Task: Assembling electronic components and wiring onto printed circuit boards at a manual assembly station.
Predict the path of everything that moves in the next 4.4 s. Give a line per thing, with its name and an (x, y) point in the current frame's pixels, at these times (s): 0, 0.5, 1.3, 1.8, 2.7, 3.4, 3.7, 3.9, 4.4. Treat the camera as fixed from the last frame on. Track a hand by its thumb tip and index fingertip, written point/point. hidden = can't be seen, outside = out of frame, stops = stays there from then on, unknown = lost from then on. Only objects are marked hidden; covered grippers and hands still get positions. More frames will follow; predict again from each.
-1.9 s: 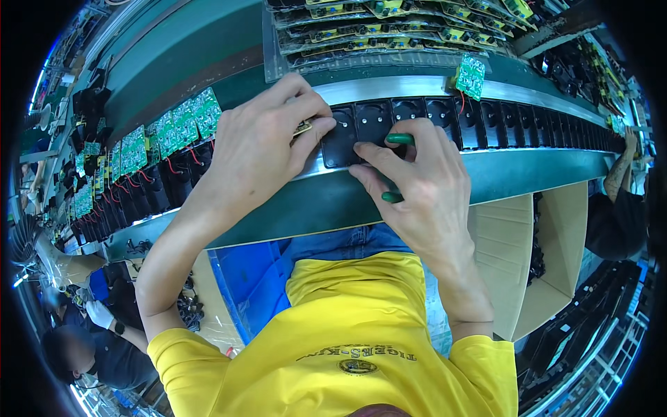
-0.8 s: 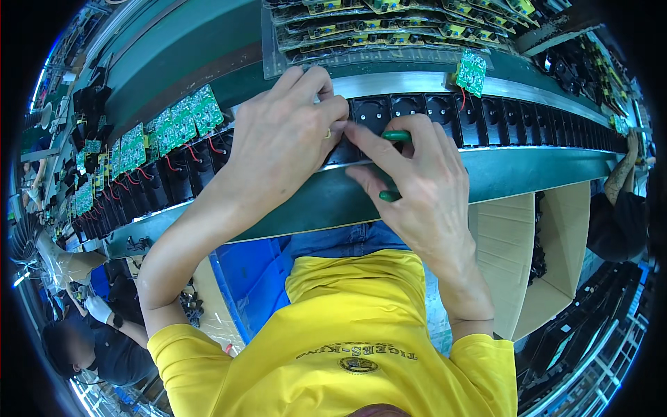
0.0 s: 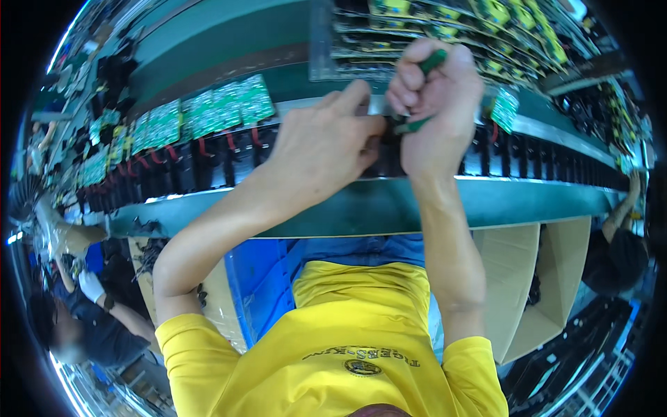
green-handled cutting pliers: (417, 99) (433, 111) (560, 178) (568, 174) (542, 179) (567, 306) (537, 337) (542, 328) (557, 303)
small circuit board with wires: (365, 149) (361, 144) (297, 87) (251, 102) (216, 107) stops
small circuit board with wires: hidden hidden hidden outside outside (537, 305) (517, 350) (517, 340) (534, 291)
black plastic adapter housing: (375, 151) (375, 151) (308, 154) (264, 152) (235, 164) stops
left hand: (367, 141)/(366, 136) (364, 144)/(366, 135) (314, 138)/(331, 121) (276, 157)/(277, 130) outside (505, 285)/(570, 244) (503, 333)/(549, 295) (499, 325)/(534, 291) (517, 273)/(520, 271)
right hand: (458, 48)/(406, 55) (445, 80)/(414, 67) (537, 162)/(544, 153) (559, 159)/(561, 165) (509, 165)/(526, 143) (544, 304)/(561, 297) (513, 344)/(524, 345) (518, 334)/(529, 332) (547, 290)/(557, 292)

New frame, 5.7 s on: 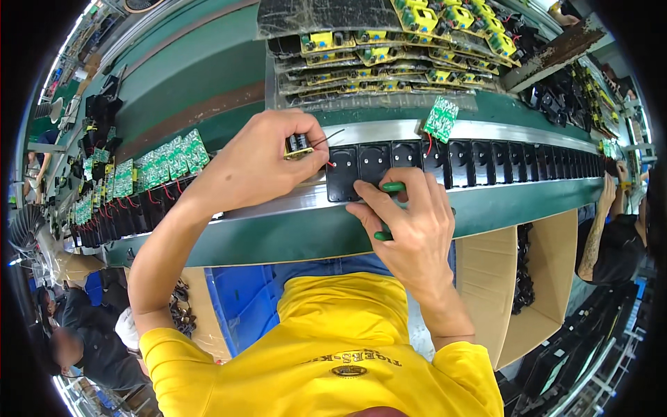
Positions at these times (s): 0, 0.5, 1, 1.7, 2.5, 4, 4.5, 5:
green-handled cutting pliers: (391, 211) (383, 208) (384, 208) (388, 140) (405, 137) (385, 202) (362, 187) (352, 164)
small circuit board with wires: (298, 146) (299, 145) (306, 146) (310, 162) hidden (324, 159) (318, 158) (320, 146)
left hand: (316, 158)/(312, 156) (316, 159)/(314, 155) (319, 159)/(316, 154) (314, 163)/(323, 161) (317, 164)/(319, 162) (333, 159)/(329, 157) (325, 157)/(321, 155) (328, 149)/(323, 146)
right hand: (360, 202)/(363, 187) (355, 201)/(356, 188) (354, 201)/(356, 187) (451, 92)/(394, 94) (372, 130)/(379, 73) (366, 203)/(367, 187) (353, 191)/(358, 185) (346, 177)/(354, 171)

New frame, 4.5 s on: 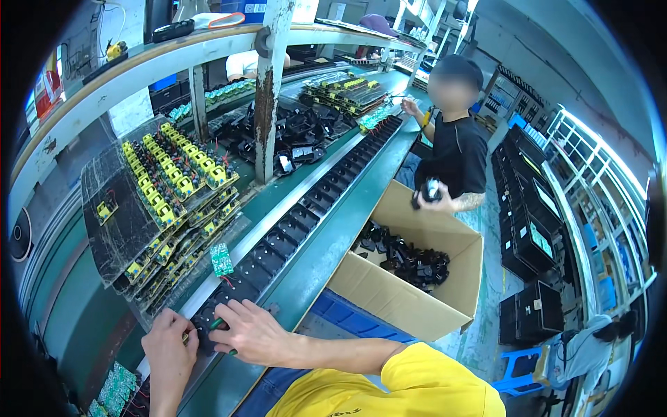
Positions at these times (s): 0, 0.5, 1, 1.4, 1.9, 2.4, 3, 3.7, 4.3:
green-handled cutting pliers: (223, 334) (208, 325) (201, 322) (201, 319) (212, 332) (232, 339) (224, 340) (225, 342) (190, 305)
small circuit board with wires: (187, 337) (182, 329) (177, 324) (177, 323) (185, 335) (187, 337) (191, 337) hidden hidden
left hand: (191, 333)/(188, 334) (189, 327)/(185, 327) (183, 323)/(178, 322) (184, 324)/(179, 324) (192, 332)/(187, 331) (200, 334)/(195, 333) stops
right hand: (221, 340)/(219, 334) (212, 335)/(212, 328) (205, 330)/(200, 323) (204, 331)/(203, 324) (215, 340)/(215, 334) (225, 343)/(224, 337) (226, 341)/(226, 338) (217, 353)/(195, 325) (182, 266)/(170, 286)

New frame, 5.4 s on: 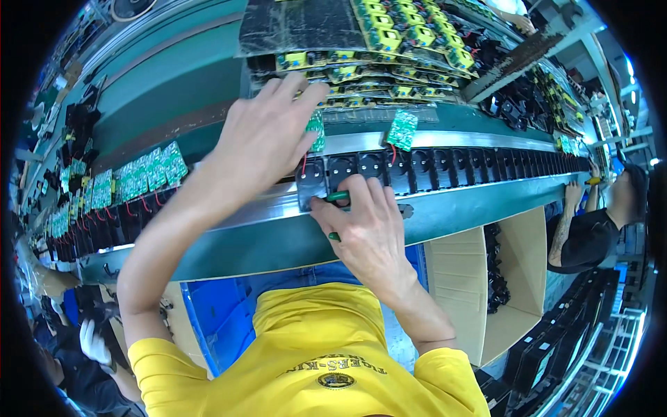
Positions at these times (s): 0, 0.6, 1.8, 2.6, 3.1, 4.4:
green-handled cutting pliers: (342, 212) (502, 171) (468, 159) (435, 198) (446, 219) (349, 215)
small circuit board with wires: (314, 131) (196, 159) hidden (189, 160) stops
small circuit board with wires: outside outside (347, 68) (333, 217) (341, 193) (259, 166)
black plastic adapter housing: (312, 185) (217, 209) (202, 211) (202, 211) (202, 211) hidden
row of black plastic housings: (485, 166) (485, 159) (461, 164) stops
left hand: (298, 144)/(317, 111) (218, 199)/(226, 177) (332, 88)/(364, 12) (376, 204)/(371, 188) (368, 190)/(370, 186) (275, 173)/(268, 170)
right hand: (324, 213)/(319, 199) (484, 163)/(490, 155) (405, 154)/(422, 107) (365, 184)/(383, 179) (388, 183)/(399, 180) (321, 212)/(321, 198)

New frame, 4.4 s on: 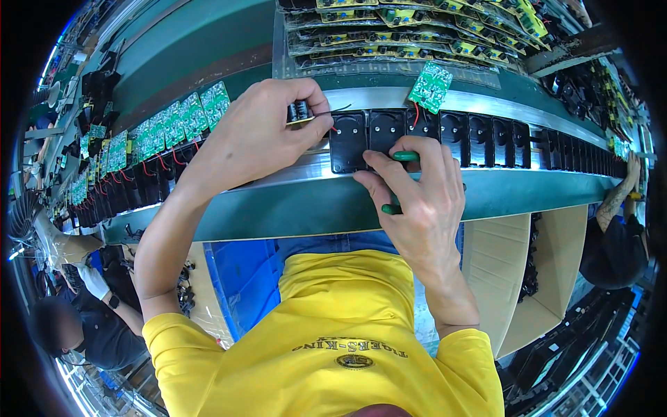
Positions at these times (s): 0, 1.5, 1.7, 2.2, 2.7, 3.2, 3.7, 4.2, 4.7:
green-handled cutting pliers: (401, 180) (386, 100) (363, 99) (399, 87) (388, 183) (374, 167) (388, 177) (394, 177) hidden
small circuit board with wires: (300, 114) hidden hidden hidden (307, 128) (303, 118) (317, 124) (329, 125) (334, 127)
left hand: (318, 123)/(310, 119) (319, 131)/(332, 129) (316, 134)/(326, 133) (319, 131)/(324, 128) (329, 132)/(330, 128) (329, 126)/(328, 124) (336, 126)/(335, 126) (339, 129)/(334, 132) (338, 128)/(331, 130)
right hand: (370, 173)/(372, 157) (438, 52)/(386, 51) (382, 52)/(357, 78) (404, 51)/(387, 30) (370, 180)/(363, 161) (369, 175)/(358, 163) (370, 180)/(362, 168) (370, 177)/(366, 165) unknown

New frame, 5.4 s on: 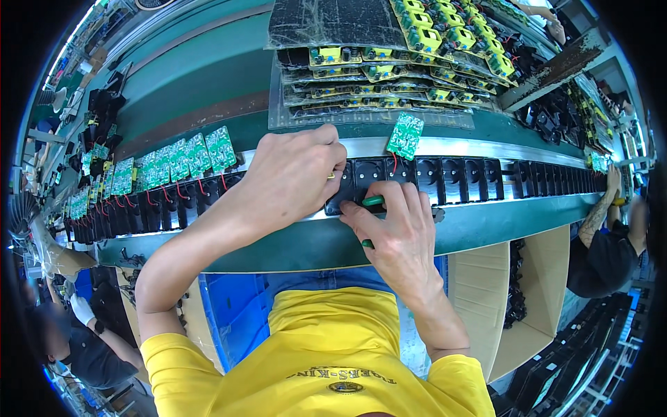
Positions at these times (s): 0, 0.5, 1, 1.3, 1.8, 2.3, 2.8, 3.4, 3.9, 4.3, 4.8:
green-handled cutting pliers: hidden (375, 216) (398, 169) (371, 148) (360, 154) (357, 213) (523, 188) (513, 196) (508, 202) (533, 210) (384, 217)
small circuit board with wires: (329, 176) (339, 178) (331, 183) (326, 181) (318, 179) (340, 130) (253, 145) (250, 144) stops
small circuit board with wires: hidden hidden hidden hidden (422, 40) (422, 40) (422, 40) (435, 46) (427, 198) (441, 209) (309, 159)
black plastic adapter housing: (339, 188) (339, 188) (339, 188) (339, 188) (339, 188) (337, 187) (263, 200) (256, 201) (256, 201) (256, 201) hidden
black plastic adapter housing: (369, 180) (369, 180) (369, 180) (369, 180) (369, 180) (369, 180) (369, 180) (347, 187) stops
black housing with wired circuit board: (402, 157) (402, 157) (402, 157) (402, 157) (402, 157) (402, 157) (402, 157) (384, 160) (387, 159) stops
row of black plastic housings: (490, 179) (490, 179) (490, 179) (490, 179) (490, 179) (490, 179) (493, 180) (495, 180) (591, 232) stops
left hand: (327, 171)/(321, 172) (337, 171)/(330, 170) (332, 179)/(330, 178) (333, 180)/(331, 179) (330, 179)/(328, 176) (332, 141)/(352, 113) (251, 177)/(271, 158) (431, 61)/(444, 34) (412, 214)/(452, 145) (445, 221)/(450, 203) (321, 171)/(313, 164)

